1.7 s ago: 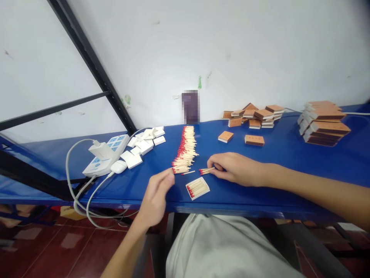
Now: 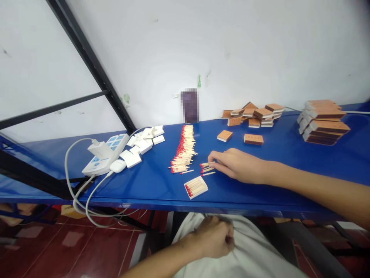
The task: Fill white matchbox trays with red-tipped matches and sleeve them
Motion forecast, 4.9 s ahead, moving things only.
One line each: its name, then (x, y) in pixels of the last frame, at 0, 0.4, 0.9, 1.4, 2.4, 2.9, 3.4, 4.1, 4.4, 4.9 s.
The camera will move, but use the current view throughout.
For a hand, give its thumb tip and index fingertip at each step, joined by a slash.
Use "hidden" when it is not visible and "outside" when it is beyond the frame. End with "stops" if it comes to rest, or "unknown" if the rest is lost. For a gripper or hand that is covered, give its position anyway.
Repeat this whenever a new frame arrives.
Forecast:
small bunch of red-tipped matches: (208, 167) (196, 182) (207, 170) (207, 170) (212, 166) (199, 181) hidden hidden hidden hidden
left hand: (231, 242)/(232, 240) (231, 240)/(233, 243) (192, 189)/(197, 191) (194, 194)/(199, 179) (196, 191)/(203, 178) (198, 192)/(196, 170) (200, 193)/(197, 184) (199, 193)/(199, 185) (198, 192)/(197, 188) (199, 194)/(196, 185)
right hand: (211, 164)/(214, 166) (202, 182)/(203, 183) (208, 166)/(207, 165) (212, 175)/(202, 165) (212, 166)/(212, 169) (205, 178)/(201, 181) (205, 189)/(201, 191) (208, 195)/(202, 192) (208, 197)/(203, 192) (208, 195)/(200, 188)

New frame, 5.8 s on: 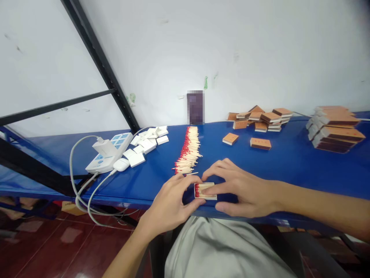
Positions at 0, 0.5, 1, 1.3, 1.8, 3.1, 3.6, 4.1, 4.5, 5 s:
left hand: (203, 199)/(203, 186) (202, 198)/(203, 187) (198, 195)/(200, 177) (170, 173)/(175, 170) (174, 173)/(178, 168) (181, 179)/(180, 181) (183, 180)/(185, 173) stops
right hand: (217, 210)/(203, 201) (218, 208)/(202, 202) (209, 169)/(201, 170) (202, 175)/(198, 176) (198, 174)/(192, 173) (198, 173)/(197, 177) (198, 175)/(191, 177) (200, 173)/(188, 174) (200, 173)/(188, 174) (200, 174)/(190, 177)

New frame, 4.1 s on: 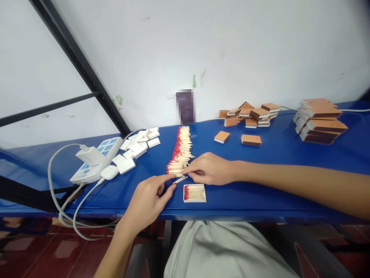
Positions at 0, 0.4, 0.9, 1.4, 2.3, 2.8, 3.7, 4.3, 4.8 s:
small bunch of red-tipped matches: (180, 179) (180, 180) (180, 180) (180, 180) (181, 181) (179, 183) (180, 185) (180, 189) (181, 185)
left hand: (174, 185)/(177, 176) (174, 185)/(176, 177) (174, 187)/(177, 178) (174, 186)/(176, 180) (174, 186)/(177, 181) (174, 186)/(176, 181) (174, 186)/(178, 185) (173, 190)/(181, 189) (173, 186)/(177, 187)

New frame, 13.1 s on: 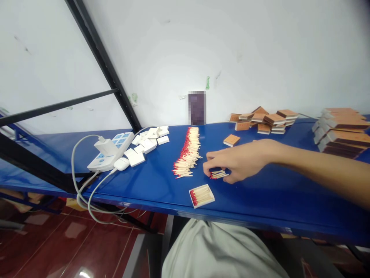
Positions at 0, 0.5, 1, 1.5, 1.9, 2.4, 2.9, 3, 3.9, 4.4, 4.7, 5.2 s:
right hand: (230, 181)/(217, 179) (229, 182)/(216, 177) (232, 180)/(218, 181) (224, 180)/(217, 172) (222, 181)/(218, 173) (217, 179)/(218, 174) (217, 178)/(219, 173) (219, 179)/(219, 174) (224, 176)/(223, 172) (220, 173)/(221, 173) (214, 175)/(215, 176) (217, 175)/(218, 175)

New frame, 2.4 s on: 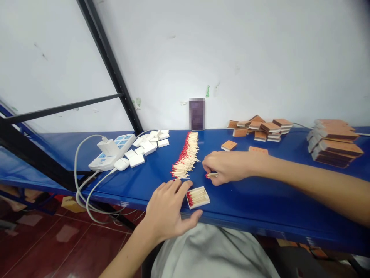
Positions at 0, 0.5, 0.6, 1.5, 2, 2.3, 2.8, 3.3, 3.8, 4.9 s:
right hand: (214, 182)/(215, 177) (214, 181)/(216, 177) (215, 182)/(215, 177) (220, 179)/(220, 175) (216, 176)/(217, 176) (211, 178)/(212, 179) (214, 178)/(215, 178) (207, 180)/(207, 180) (210, 181)/(209, 180) (223, 183)/(222, 181)

